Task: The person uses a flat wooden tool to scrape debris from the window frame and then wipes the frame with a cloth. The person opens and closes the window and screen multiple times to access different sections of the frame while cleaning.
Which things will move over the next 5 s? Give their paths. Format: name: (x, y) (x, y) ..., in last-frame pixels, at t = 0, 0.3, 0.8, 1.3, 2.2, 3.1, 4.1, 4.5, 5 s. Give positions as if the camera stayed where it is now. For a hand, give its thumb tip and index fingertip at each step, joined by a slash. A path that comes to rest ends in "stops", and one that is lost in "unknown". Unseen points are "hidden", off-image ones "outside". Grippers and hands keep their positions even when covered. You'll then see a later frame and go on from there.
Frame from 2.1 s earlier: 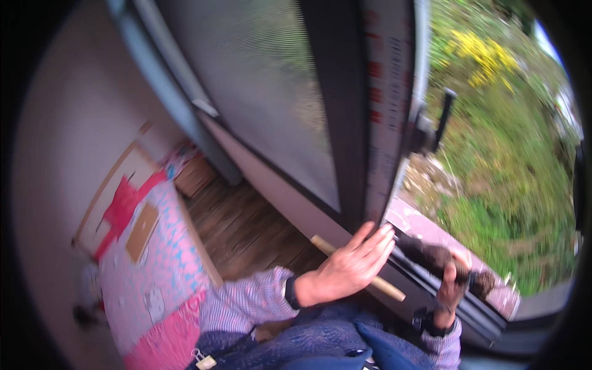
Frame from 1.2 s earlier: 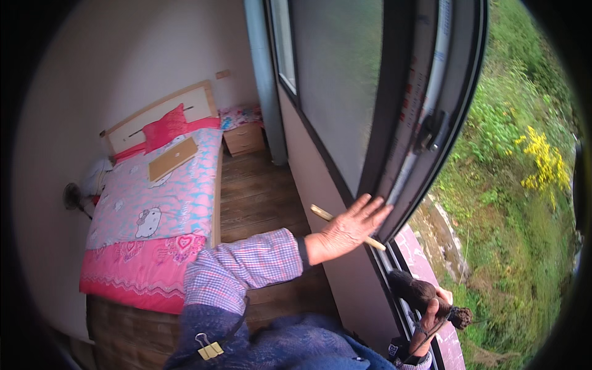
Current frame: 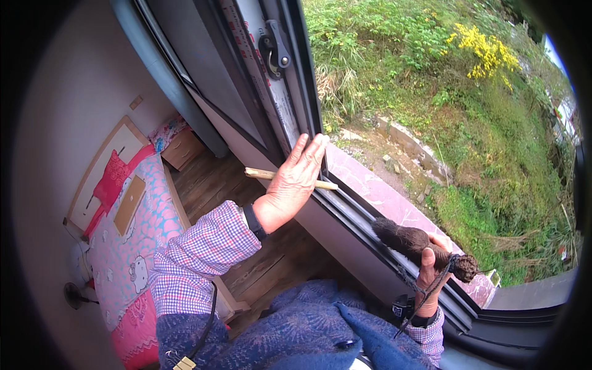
flat wooden stick: (290, 179) (286, 171) (262, 247) (257, 246) (260, 243) (264, 249) (275, 286) (279, 299) hidden
brown fiber hand brush: (423, 247) (412, 245) (359, 182) (405, 207) (399, 231) (346, 227) hidden hidden hidden
sliding glass window sash: (250, 60) (231, 51) (241, 55) stops
left hand: (310, 174)/(321, 145) (306, 164)/(311, 137) (265, 243)/(276, 224) (257, 246)/(263, 231) (260, 247)/(267, 233) (265, 251)/(274, 242) (270, 311)/(271, 308) (284, 302)/(285, 299) (278, 292)/(279, 287)
right hand: (423, 250)/(425, 236) (404, 250)/(415, 233) (350, 180)/(358, 176) (398, 203)/(406, 194) (391, 231)/(399, 222) (336, 235)/(345, 219) (326, 307)/(331, 296) (331, 307)/(336, 296) (322, 307)/(328, 298)

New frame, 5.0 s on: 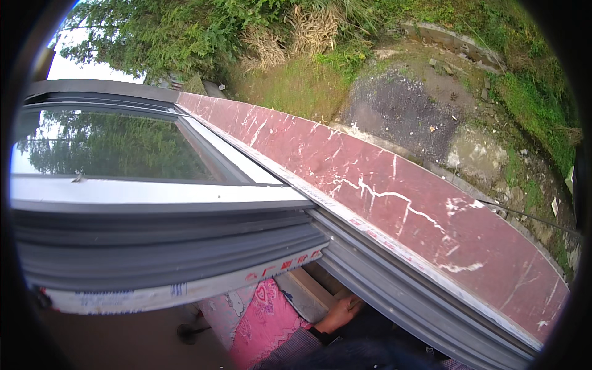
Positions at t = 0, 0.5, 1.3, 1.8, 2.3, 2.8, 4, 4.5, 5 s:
flat wooden stick: hidden hidden (360, 318) (345, 336) hidden hidden (355, 325) (363, 328) (369, 333)
brown fiber hand brush: hidden hidden (428, 324) (368, 351) hidden hidden (380, 322) (390, 327) (395, 328)
sliding glass window sash: (120, 153) (120, 153) (120, 153) (120, 153) (65, 88) (69, 48) hidden hidden hidden
left hand: (359, 305)/(360, 297) (352, 307)/(354, 302) (372, 311)/(381, 299) (369, 342)/(358, 325) (315, 283)/(306, 261) (317, 284)/(311, 265) (374, 336)/(368, 316) (380, 339)/(379, 322) (380, 341)/(377, 322)
right hand: (407, 324)/(414, 310) (403, 310)/(410, 299) (418, 331)/(426, 320) (387, 359)/(388, 343) (200, 88)/(209, 93) (256, 92)/(237, 78) unknown

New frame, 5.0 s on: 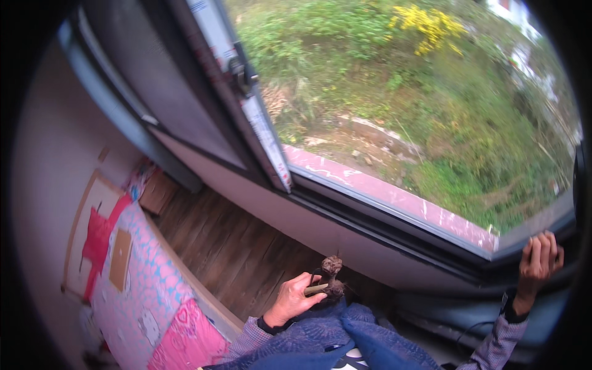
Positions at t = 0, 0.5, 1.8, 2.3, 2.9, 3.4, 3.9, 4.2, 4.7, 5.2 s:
flat wooden stick: (313, 290) (277, 290) (252, 293) (270, 306) (197, 282) (183, 269) (182, 243) (182, 220) (171, 180) (190, 175)
brown fiber hand brush: (332, 280) (290, 282) (267, 286) (280, 296) (205, 274) (193, 262) (196, 237) (199, 213) (187, 179) (201, 180)
sliding mesh screen with latch: (171, 88) (171, 88) (211, 107) (237, 126) (222, 95) (176, 98) (190, 111) (226, 102) (222, 125) (234, 155)
sliding glass window sash: (398, 116) (379, 99) stops
left hand: (324, 295)/(317, 279) (290, 295)/(280, 281) (264, 298)/(256, 283) (280, 312)/(272, 297) (207, 284)/(200, 273) (192, 271)/(188, 261) (193, 246)/(191, 237) (196, 223)/(195, 212) (183, 188)/(187, 177) (193, 186)/(201, 168)
right hand: (536, 239)/(536, 239) (480, 213)/(482, 213) (477, 92)/(459, 80) (433, 249)/(425, 228) (201, 146)/(198, 141) (224, 142)/(228, 139) (245, 162)/(245, 160) (256, 171)/(256, 169) (250, 167)/(249, 167) (195, 189)/(207, 171)

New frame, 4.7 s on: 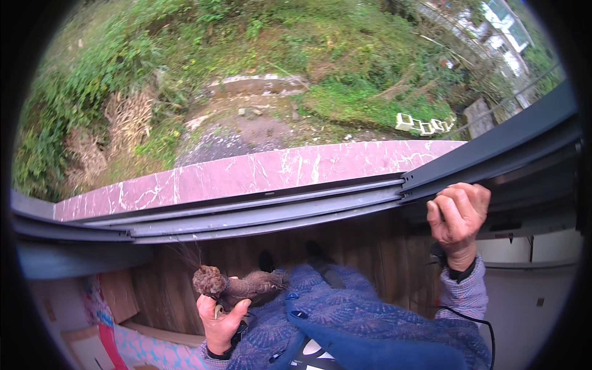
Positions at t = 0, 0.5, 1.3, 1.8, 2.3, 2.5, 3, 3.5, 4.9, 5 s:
flat wooden stick: (219, 311) (280, 282) (192, 296) (153, 299) (179, 293) (172, 302) (165, 308) (164, 302) (154, 312) (158, 310)
brown fiber hand brush: (240, 286) (317, 271) (340, 238) (173, 228) (379, 210) (281, 240) (331, 215) (206, 194) (181, 248) (141, 250)
sliding mesh screen with latch: (523, 190) (515, 205) stops
left hand: (253, 302)/(235, 283) (302, 289)/(305, 258) (207, 284)/(207, 280) (169, 290)/(170, 287) (192, 284)/(194, 281) (185, 291)/(186, 288) (174, 297)/(175, 294) (173, 293)/(174, 290) (161, 303)/(161, 300) (162, 302)/(163, 300)
right hand: (429, 202)/(436, 203) (307, 288)/(308, 254) (328, 240)/(323, 220) (163, 256)/(158, 230) (365, 214)/(367, 198) (272, 251)/(265, 237) (308, 218)/(308, 205) (192, 202)/(192, 188) (169, 252)/(167, 242) (141, 259)/(138, 248)

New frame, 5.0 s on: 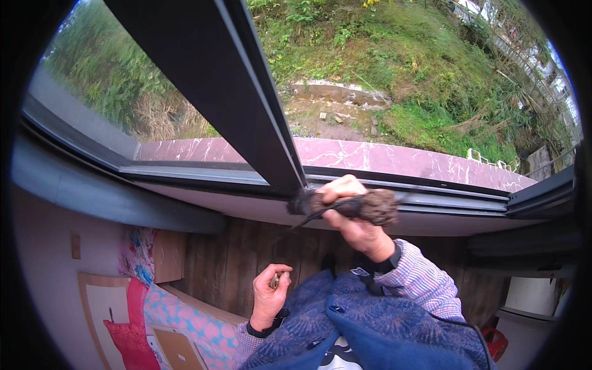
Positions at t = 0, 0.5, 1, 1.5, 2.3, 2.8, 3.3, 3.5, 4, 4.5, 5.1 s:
flat wooden stick: (275, 281) (288, 271) (357, 260) (362, 257) (290, 259) (347, 252) (331, 260) (304, 262) (301, 266) (294, 285) (299, 287)
brown fiber hand brush: (344, 204) (382, 207) (516, 210) (508, 203) (343, 188) (519, 202) (440, 190) (369, 167) (396, 159) (313, 126) (315, 121)
left hand: (285, 273)/(287, 270) (302, 263)/(305, 261) (370, 252)/(371, 252) (376, 250)/(374, 251) (309, 250)/(307, 251) (359, 244)/(359, 246) (345, 251)/(344, 252) (319, 253)/(317, 255) (314, 257)/(312, 258) (305, 272)/(304, 274) (309, 273)/(308, 276)
right hand: (337, 214)/(341, 201) (362, 217)/(367, 203) (511, 202)/(514, 202) (503, 198)/(505, 199) (331, 181)/(341, 165) (514, 191)/(516, 194) (419, 186)/(427, 182) (347, 165)/(357, 157) (395, 168)/(390, 149) (289, 143)/(286, 137) (297, 130)/(301, 128)

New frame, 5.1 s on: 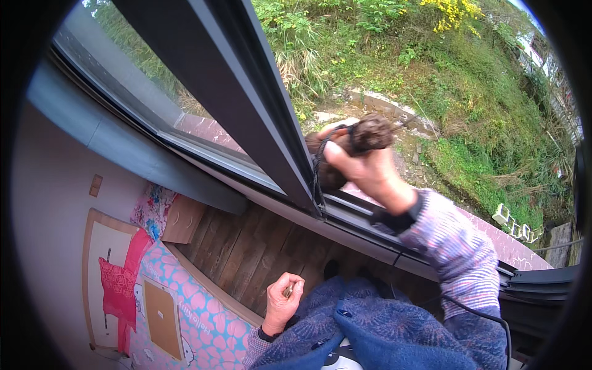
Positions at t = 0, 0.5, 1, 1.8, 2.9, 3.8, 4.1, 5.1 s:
flat wooden stick: (288, 291) (291, 293) (285, 298) (289, 282) (284, 262) (322, 265) (317, 259) (313, 265)
brown fiber hand brush: (347, 148) (373, 191) (390, 182) (367, 221) (377, 209) (427, 208) (444, 217) (481, 220)
left hand: (301, 282)/(300, 284) (305, 284)/(304, 286) (297, 289)/(296, 290) (301, 273)/(300, 275) (300, 257)/(298, 260) (336, 264)/(334, 267) (334, 260)/(333, 259) (328, 263)/(326, 264)
right hand: (327, 152)/(332, 150) (356, 189)/(361, 182) (374, 181)/(374, 168) (350, 232)/(349, 213) (351, 200)/(366, 185) (411, 211)/(420, 206) (440, 218)/(448, 206) (472, 215)/(478, 205)

